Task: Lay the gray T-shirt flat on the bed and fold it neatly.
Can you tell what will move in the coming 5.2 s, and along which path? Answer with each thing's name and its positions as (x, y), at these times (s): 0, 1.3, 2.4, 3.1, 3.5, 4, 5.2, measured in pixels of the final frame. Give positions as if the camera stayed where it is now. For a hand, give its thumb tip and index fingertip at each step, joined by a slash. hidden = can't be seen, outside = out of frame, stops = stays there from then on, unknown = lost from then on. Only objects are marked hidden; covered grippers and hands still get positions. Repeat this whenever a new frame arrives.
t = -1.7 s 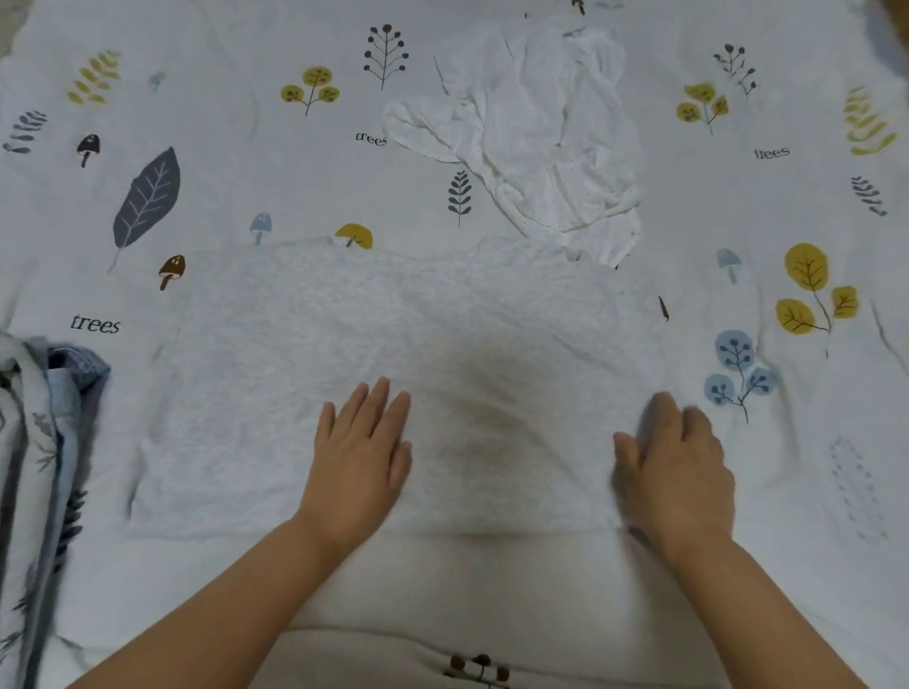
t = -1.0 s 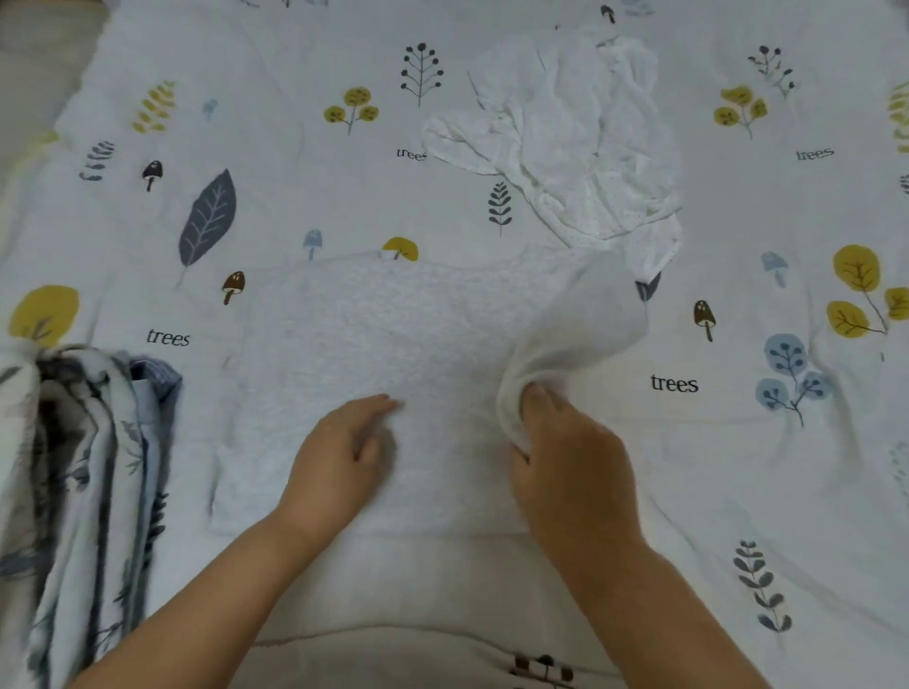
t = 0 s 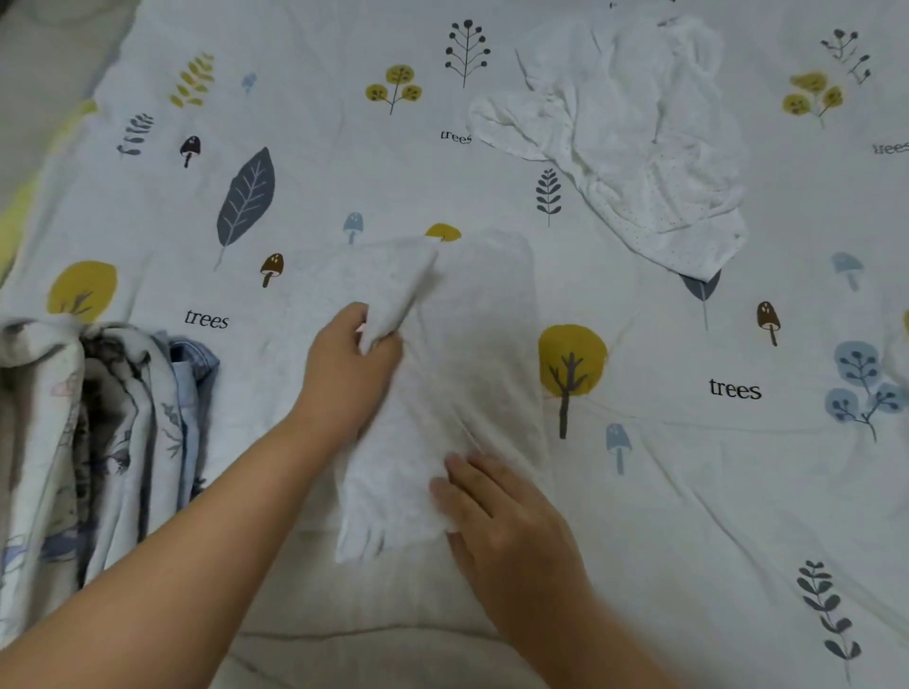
gray T-shirt: (415, 391) (390, 392) (398, 392) (409, 413) (407, 388) (410, 304) (407, 324)
left hand: (394, 333)/(388, 338) (320, 339)/(313, 341) (270, 493)/(251, 480) (353, 608)/(363, 506) (323, 531)/(334, 505) (295, 222)/(269, 203) (341, 317)/(293, 315)
right hand: (454, 511)/(440, 487) (487, 437)/(505, 391) (504, 480)/(533, 419) (568, 598)/(523, 503) (524, 481)/(509, 473) (519, 241)/(523, 264) (477, 310)/(508, 296)

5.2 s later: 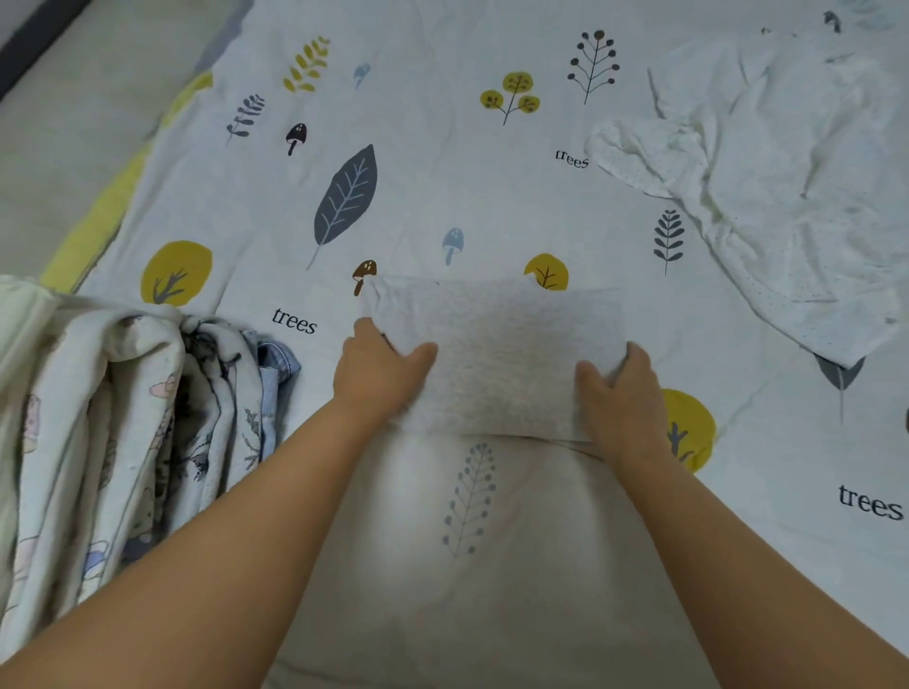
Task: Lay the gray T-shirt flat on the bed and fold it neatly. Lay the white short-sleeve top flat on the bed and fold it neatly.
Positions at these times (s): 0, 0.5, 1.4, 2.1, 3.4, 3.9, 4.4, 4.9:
gray T-shirt: (497, 358) (496, 414) hidden hidden hidden hidden hidden hidden
white dotted short-sleeve top: (774, 188) (774, 188) (774, 188) (774, 188) (774, 188) (774, 188) (774, 188) (808, 184)
left hand: (433, 343)/(379, 329) (410, 394)/(377, 353) unknown
right hand: (582, 360)/(614, 347) (608, 376)/(624, 379) unknown

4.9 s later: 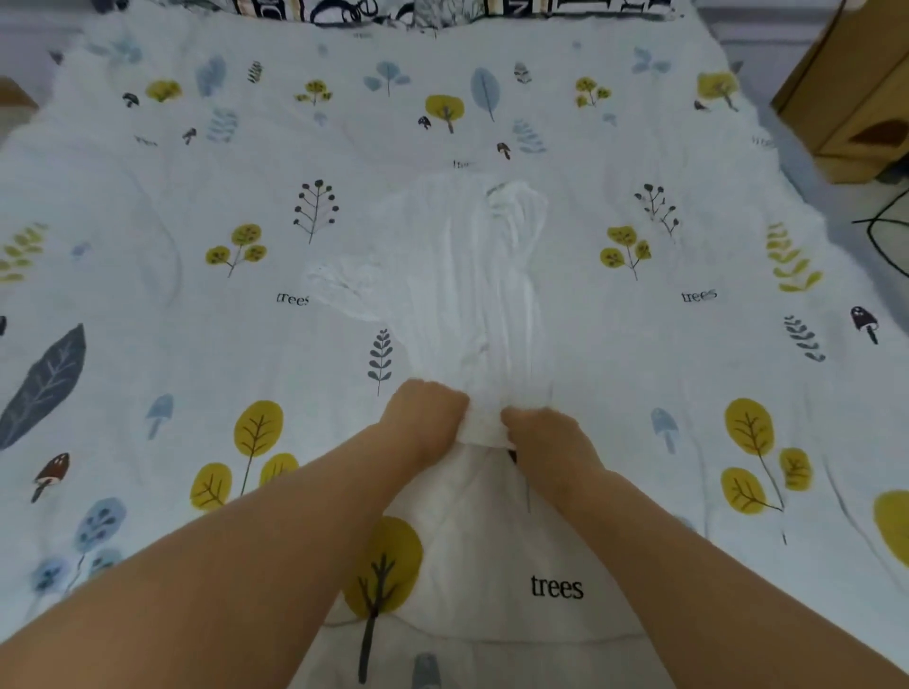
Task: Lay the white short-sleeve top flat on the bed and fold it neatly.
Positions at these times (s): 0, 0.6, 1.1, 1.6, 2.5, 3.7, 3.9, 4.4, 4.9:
white dotted short-sleeve top: (462, 298) (472, 399) (55, 158) hidden hidden hidden hidden hidden hidden

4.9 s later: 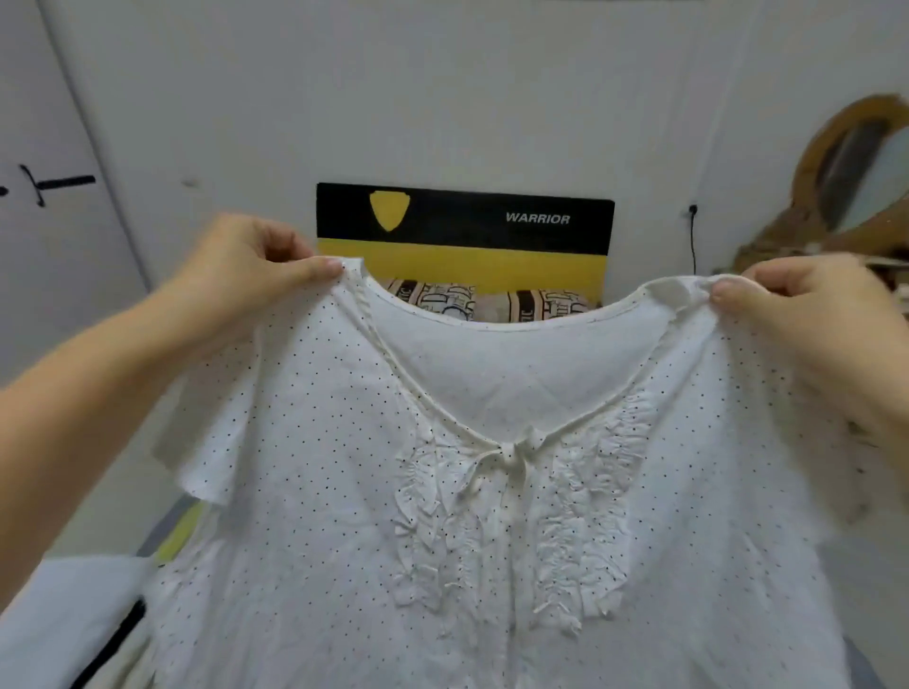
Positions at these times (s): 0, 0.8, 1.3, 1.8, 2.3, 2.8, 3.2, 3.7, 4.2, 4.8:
white dotted short-sleeve top: (504, 519) (473, 621) (470, 640) (473, 636) (473, 634) (473, 598) (472, 626) (474, 653) (476, 649) (476, 645)
left hand: (347, 255)/(332, 278) (398, 514)/(400, 521) (404, 544)/(392, 545) (364, 554)/(359, 559) (405, 539)/(394, 547) (405, 503)/(406, 510) (431, 553)/(426, 529) (376, 627)/(365, 625) outside outside/(419, 673)
right hand: (700, 276)/(715, 316) (547, 521)/(551, 537) (536, 546)/(553, 544) (572, 579)/(575, 574) (529, 543)/(539, 544) (525, 508)/(526, 510) (498, 557)/(505, 535) (556, 635)/(561, 606) outside outside/(527, 674)

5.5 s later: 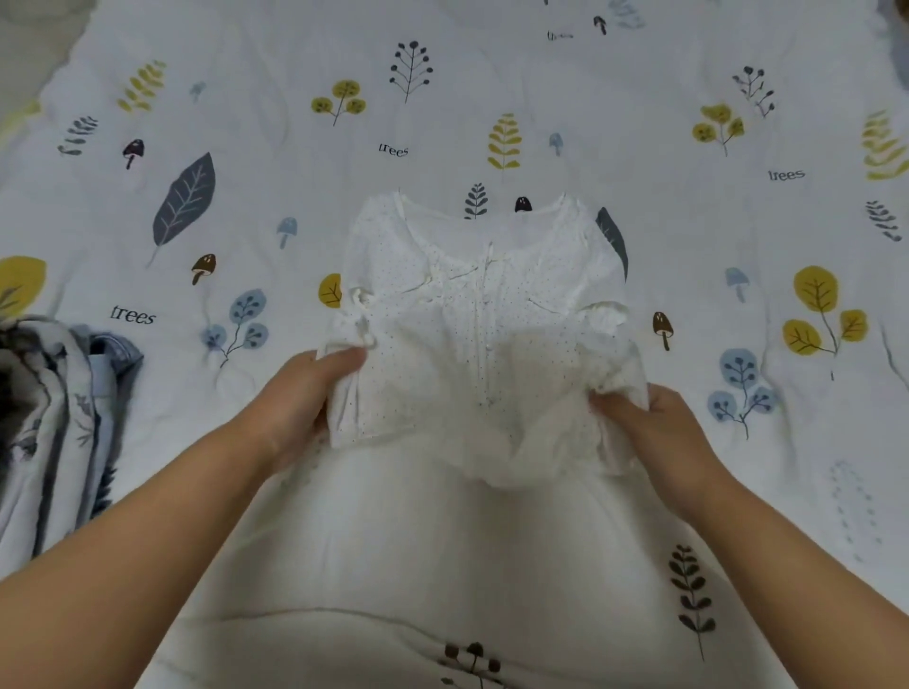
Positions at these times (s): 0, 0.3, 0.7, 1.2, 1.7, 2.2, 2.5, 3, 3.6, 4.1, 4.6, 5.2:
white dotted short-sleeve top: (486, 348) (485, 339) (479, 275) (481, 295) (480, 372) (476, 356) (477, 360) (477, 360) (463, 352) (409, 353) (402, 350) (396, 353)
left hand: (367, 352)/(374, 393) (392, 359)/(391, 348) (363, 201)/(378, 205) (365, 280)/(352, 284) (365, 304)/(343, 297) (345, 282)/(328, 250) (423, 345)/(410, 298) (451, 426)/(445, 386) (395, 373)/(410, 340) (393, 316)/(366, 310) (389, 343)/(356, 288) (386, 336)/(350, 299)
right hand: (590, 388)/(580, 412) (561, 382)/(562, 371) (591, 227)/(595, 220) (583, 298)/(592, 298) (592, 325)/(615, 317) (594, 295)/(625, 259) (521, 339)/(538, 294) (546, 426)/(551, 389) (526, 344)/(534, 307) (365, 399)/(350, 361) (421, 348)/(453, 296) (419, 339)/(454, 316)

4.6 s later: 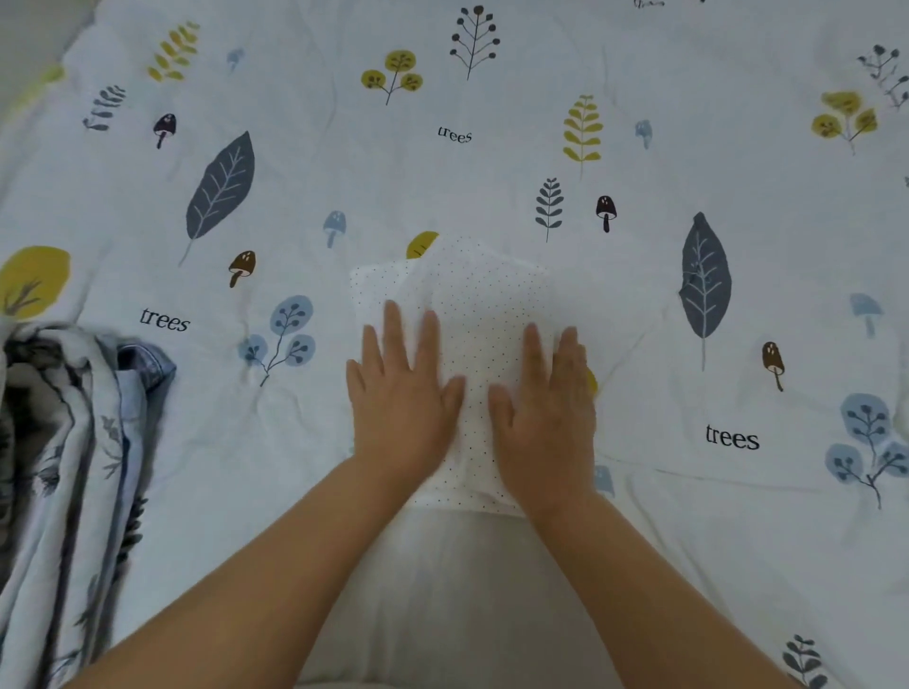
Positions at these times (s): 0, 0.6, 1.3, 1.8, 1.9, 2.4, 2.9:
white dotted short-sleeve top: (472, 381) (464, 383) (284, 515) hidden hidden hidden hidden
left hand: (455, 370)/(418, 304) (453, 363)/(408, 313) (256, 423)/(191, 289) unknown
right hand: (494, 380)/(534, 320) (490, 367)/(527, 338) (423, 436)/(472, 365) unknown

